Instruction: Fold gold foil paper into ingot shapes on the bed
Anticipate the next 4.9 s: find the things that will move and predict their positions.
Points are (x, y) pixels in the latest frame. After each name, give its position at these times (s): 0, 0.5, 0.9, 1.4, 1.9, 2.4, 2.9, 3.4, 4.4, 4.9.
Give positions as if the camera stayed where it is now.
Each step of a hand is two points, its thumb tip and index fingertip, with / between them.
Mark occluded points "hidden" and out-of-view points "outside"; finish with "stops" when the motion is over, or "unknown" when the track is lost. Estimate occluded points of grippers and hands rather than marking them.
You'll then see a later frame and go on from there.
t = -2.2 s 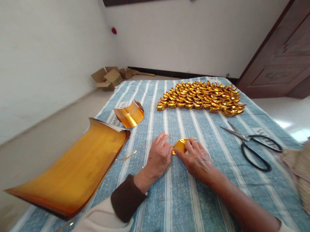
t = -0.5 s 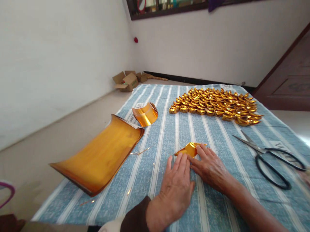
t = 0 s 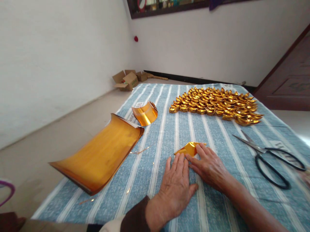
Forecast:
left hand: (198, 184)/(191, 160) (198, 184)/(189, 159) (197, 182)/(189, 158) (198, 178)/(187, 156) (197, 178)/(187, 156) (197, 176)/(188, 155) (196, 178)/(187, 156) (193, 178)/(187, 157) (179, 169)/(178, 155) (176, 152)/(176, 154)
right hand: (191, 163)/(186, 155) (191, 163)/(186, 155) (191, 163)/(186, 154) (191, 163)/(185, 153) (192, 163)/(185, 154) (192, 164)/(186, 154) (194, 164)/(188, 157) (195, 164)/(191, 159) stops

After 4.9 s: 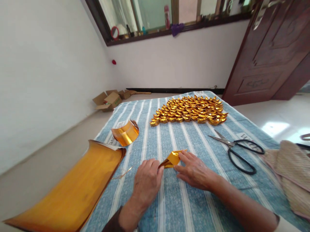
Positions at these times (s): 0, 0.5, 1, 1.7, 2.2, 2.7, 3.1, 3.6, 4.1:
left hand: (161, 167)/(161, 170) (165, 162)/(166, 164) (166, 166)/(168, 162) (166, 157)/(167, 161) (169, 169)/(170, 170) (172, 165)/(171, 171) (172, 163)/(171, 171) (171, 164)/(169, 171) (171, 164)/(169, 170)
right hand: (177, 177)/(176, 170) (181, 159)/(178, 162) (182, 155)/(179, 151) (185, 154)/(184, 158) (183, 166)/(185, 173) (181, 164)/(179, 165) (180, 162)/(177, 161) (181, 164)/(176, 161) (180, 165)/(177, 165)

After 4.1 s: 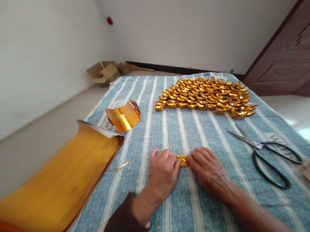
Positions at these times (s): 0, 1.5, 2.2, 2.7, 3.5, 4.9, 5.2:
left hand: (178, 160)/(175, 167) (178, 158)/(177, 165) (179, 158)/(180, 161) (182, 160)/(183, 161) (179, 160)/(185, 160) (178, 163)/(185, 162) (174, 164)/(183, 161)
right hand: (191, 164)/(186, 162) (189, 164)/(186, 163) (189, 161)/(189, 165) (190, 160)/(188, 163) (184, 160)/(186, 163) (188, 161)/(185, 159) (188, 161)/(184, 160)

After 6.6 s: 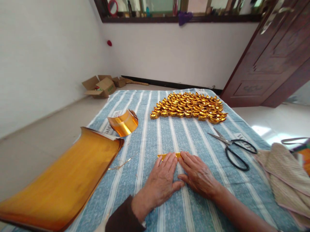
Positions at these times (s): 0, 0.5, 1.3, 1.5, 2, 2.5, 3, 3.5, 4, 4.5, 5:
small folded gold foil piece: (175, 156) (177, 157) (176, 157) (176, 158) (174, 159) (165, 153) (167, 153) (167, 154) (169, 150) (171, 164) (171, 164)
left hand: (183, 184)/(179, 160) (182, 179)/(179, 160) (170, 156)/(168, 159) (170, 158)/(170, 155) (172, 160)/(171, 162) (169, 151)/(166, 153) (163, 145)/(171, 151) (169, 152)/(172, 152) (166, 149)/(172, 147) (168, 163)/(176, 163) (171, 163)/(176, 165)
right hand: (179, 174)/(177, 159) (182, 169)/(178, 161) (182, 169)/(179, 161) (182, 169)/(179, 161) (184, 162)/(180, 160) (167, 144)/(168, 143) (168, 143)/(169, 139) (168, 145)/(169, 139) (173, 152)/(169, 155) (174, 174)/(169, 179) (174, 173)/(171, 175)

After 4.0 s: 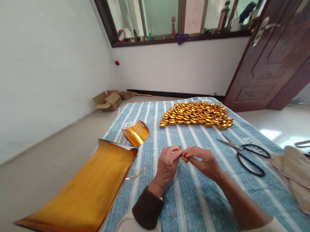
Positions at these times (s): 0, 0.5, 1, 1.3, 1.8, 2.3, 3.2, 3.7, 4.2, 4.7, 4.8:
small folded gold foil piece: (183, 155) (185, 170) (186, 170) (186, 168) (187, 164) stops
left hand: (180, 155)/(185, 153) (183, 169)/(190, 169) (186, 169)/(190, 171) (187, 170)/(190, 172) (187, 172)/(188, 173) (186, 174)/(187, 172) (184, 174)/(188, 171) (183, 170)/(189, 174) (185, 166)/(187, 173) stops
right hand: (187, 158)/(184, 160) (191, 180)/(186, 185) (190, 179)/(187, 181) (189, 177)/(186, 180) (188, 173)/(188, 179) (186, 172)/(189, 178) (187, 170)/(187, 177) (187, 170)/(187, 176) (187, 170)/(189, 176) (187, 171)/(186, 175) (187, 174)/(185, 175)

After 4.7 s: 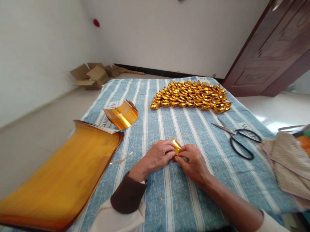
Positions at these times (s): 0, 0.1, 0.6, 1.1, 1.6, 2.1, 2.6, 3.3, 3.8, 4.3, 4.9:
small folded gold foil piece: (177, 149) (176, 149) (176, 152) (177, 150) (177, 150) (176, 149) (177, 147) (157, 136) (160, 136) stops
left hand: (175, 152)/(177, 158) (175, 150)/(176, 157) (175, 156)/(177, 158) (174, 161)/(176, 157) (174, 159)/(178, 157) (173, 144)/(175, 143) (177, 147)/(175, 152) (159, 137)/(160, 138) (161, 138)/(162, 142) (163, 140)/(163, 144) (162, 139)/(161, 144)
right hand: (176, 157)/(175, 160) (176, 159)/(174, 160) (177, 163)/(173, 164) (175, 159)/(176, 164) (177, 156)/(176, 160) (177, 156)/(177, 160) (179, 155)/(176, 158) (162, 141)/(163, 146) (161, 141)/(165, 146) (161, 144)/(166, 149) (161, 145)/(165, 145)

